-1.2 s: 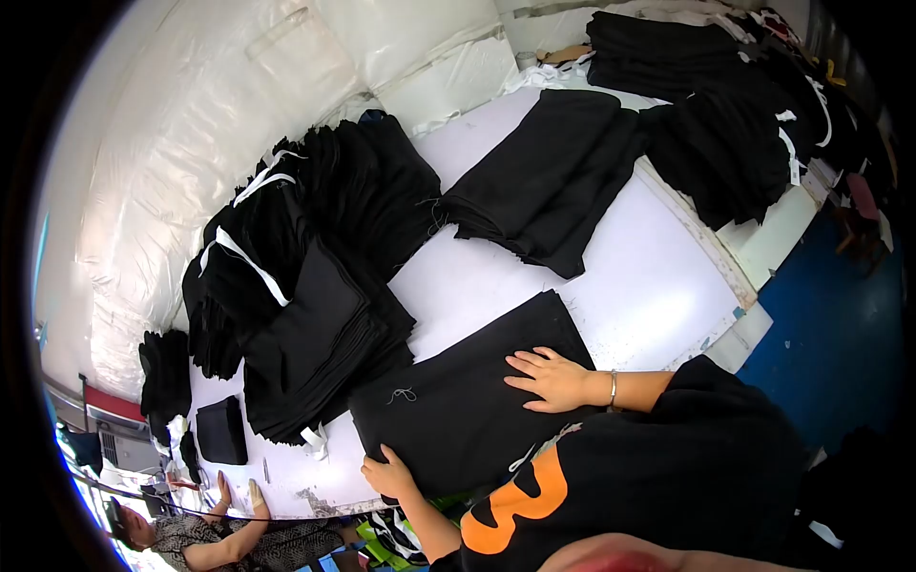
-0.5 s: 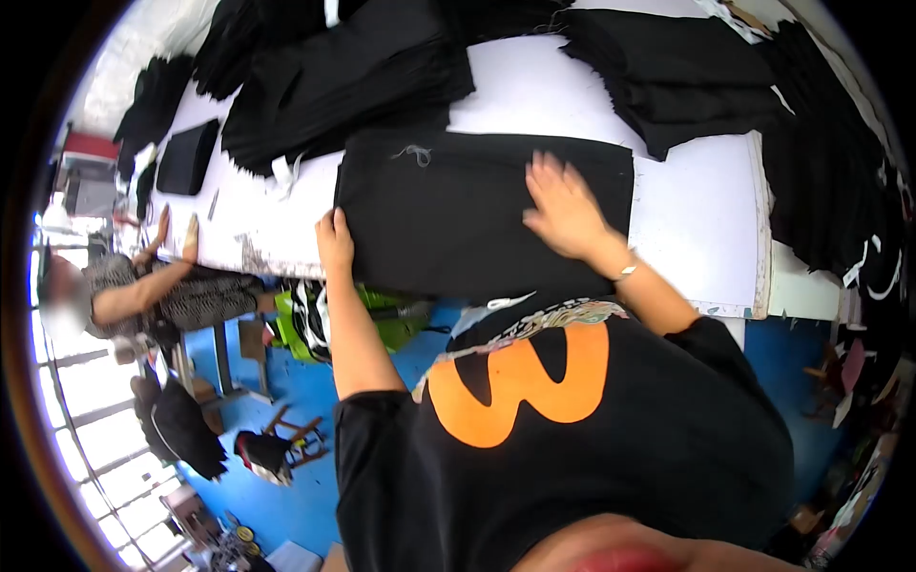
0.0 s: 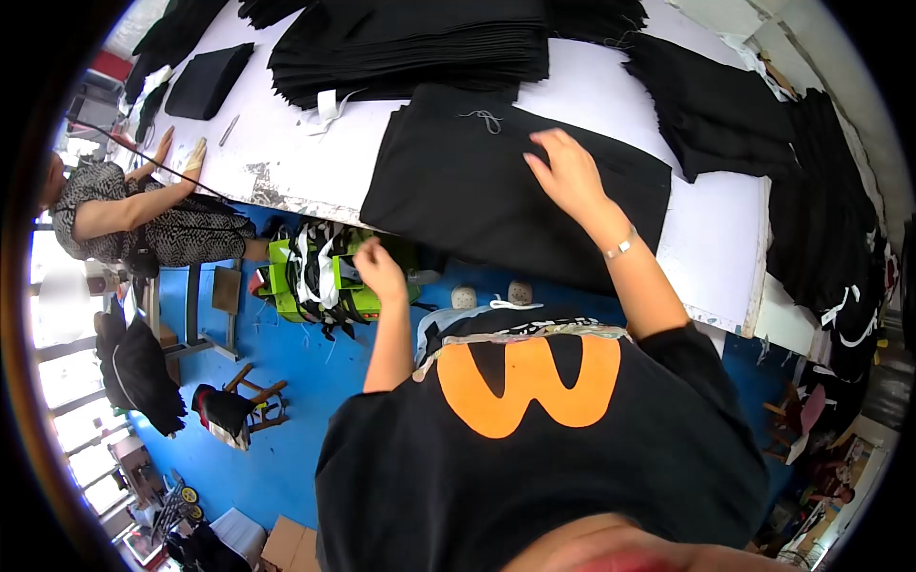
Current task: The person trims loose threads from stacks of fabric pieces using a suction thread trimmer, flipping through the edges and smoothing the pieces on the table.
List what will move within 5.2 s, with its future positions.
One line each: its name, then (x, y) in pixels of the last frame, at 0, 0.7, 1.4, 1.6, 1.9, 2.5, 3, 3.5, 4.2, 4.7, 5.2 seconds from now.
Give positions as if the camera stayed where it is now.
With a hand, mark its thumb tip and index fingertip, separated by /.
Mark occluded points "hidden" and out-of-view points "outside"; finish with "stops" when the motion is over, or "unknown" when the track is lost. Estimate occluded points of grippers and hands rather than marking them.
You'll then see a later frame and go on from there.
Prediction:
stack of black fabric pieces: (512, 193) (512, 193) (512, 193) (512, 193) (512, 193) (512, 193) (512, 193) (537, 201) stops
gray suction thread trimmer with hose: hidden (370, 273) (454, 327) (509, 353) (649, 316) (696, 332) (683, 269) (678, 252) (677, 267) (673, 283) (674, 276)
left hand: (376, 243)/(375, 239) (386, 273)/(388, 283) (431, 308)/(436, 305) (517, 338)/(523, 339) (586, 287)/(601, 244) (592, 212)/(601, 164) (606, 203)/(613, 160) (633, 235)/(635, 221) (621, 244)/(621, 239) (625, 258)/(626, 237) (625, 251)/(627, 239)
right hand: (531, 158)/(535, 139) (624, 306)/(615, 324) (553, 389)/(576, 356) (535, 381)/(549, 347) (622, 349)/(639, 343) (684, 346)/(673, 351) (688, 280)/(679, 296) (668, 269)/(669, 291) (672, 284)/(656, 311) stops

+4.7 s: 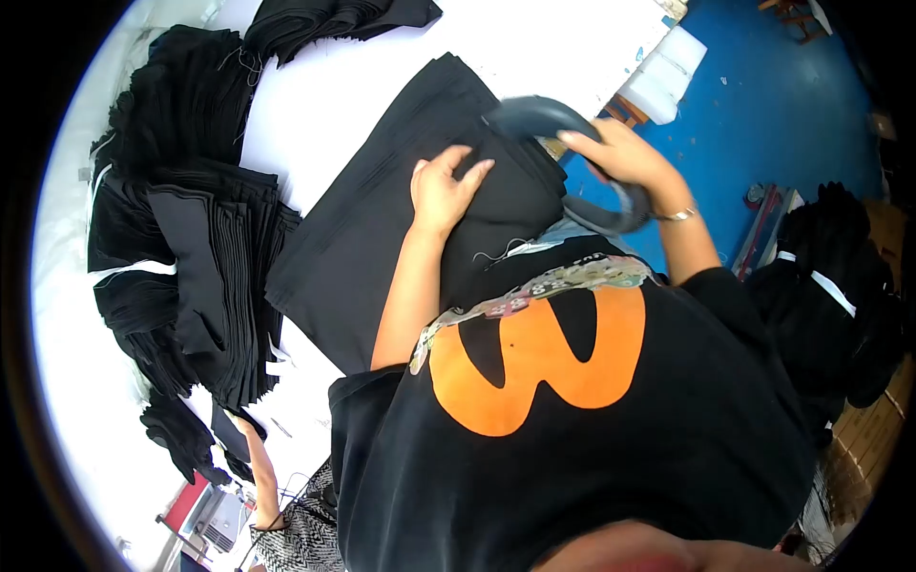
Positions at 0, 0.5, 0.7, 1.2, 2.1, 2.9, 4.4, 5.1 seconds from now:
stack of black fabric pieces: (405, 214) (406, 217) (405, 219) (405, 222) (404, 225) (421, 227) (427, 222) (426, 213)
gray suction thread trimmer with hose: (548, 119) (541, 111) (548, 122) (523, 99) (544, 116) (507, 88) (514, 102) (582, 55)
left hand: (492, 166)/(467, 151) (483, 164)/(466, 159) (466, 164)/(457, 160) (463, 147)/(454, 140) (469, 154)/(453, 146) (451, 181)/(431, 200) (437, 140)/(427, 126) (444, 138)/(417, 122)
right hand: (555, 134)/(581, 162) (557, 129)/(584, 154) (558, 134)/(582, 156) (542, 121)/(569, 144) (552, 124)/(580, 146) (525, 112)/(543, 121) (545, 110)/(558, 131) (602, 73)/(601, 98)

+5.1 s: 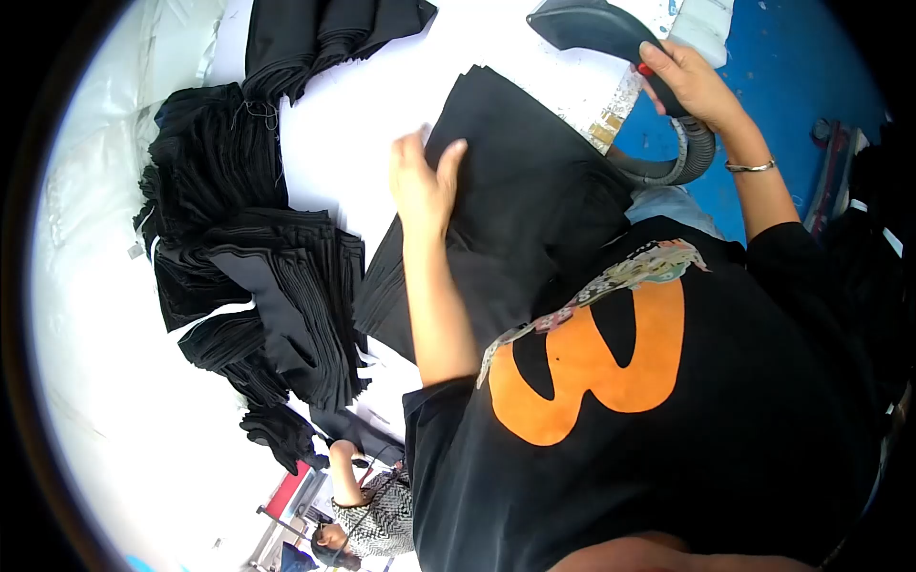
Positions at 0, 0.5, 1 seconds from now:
stack of black fabric pieces: (484, 214) (505, 252) (506, 228)
gray suction thread trimmer with hose: (604, 30) (555, 75) (598, 57)
left hand: (477, 156)/(445, 141) (526, 151)/(476, 123) (477, 111)/(478, 100)
right hand: (633, 51)/(640, 77) (594, 87)/(605, 115) (613, 58)/(622, 93)

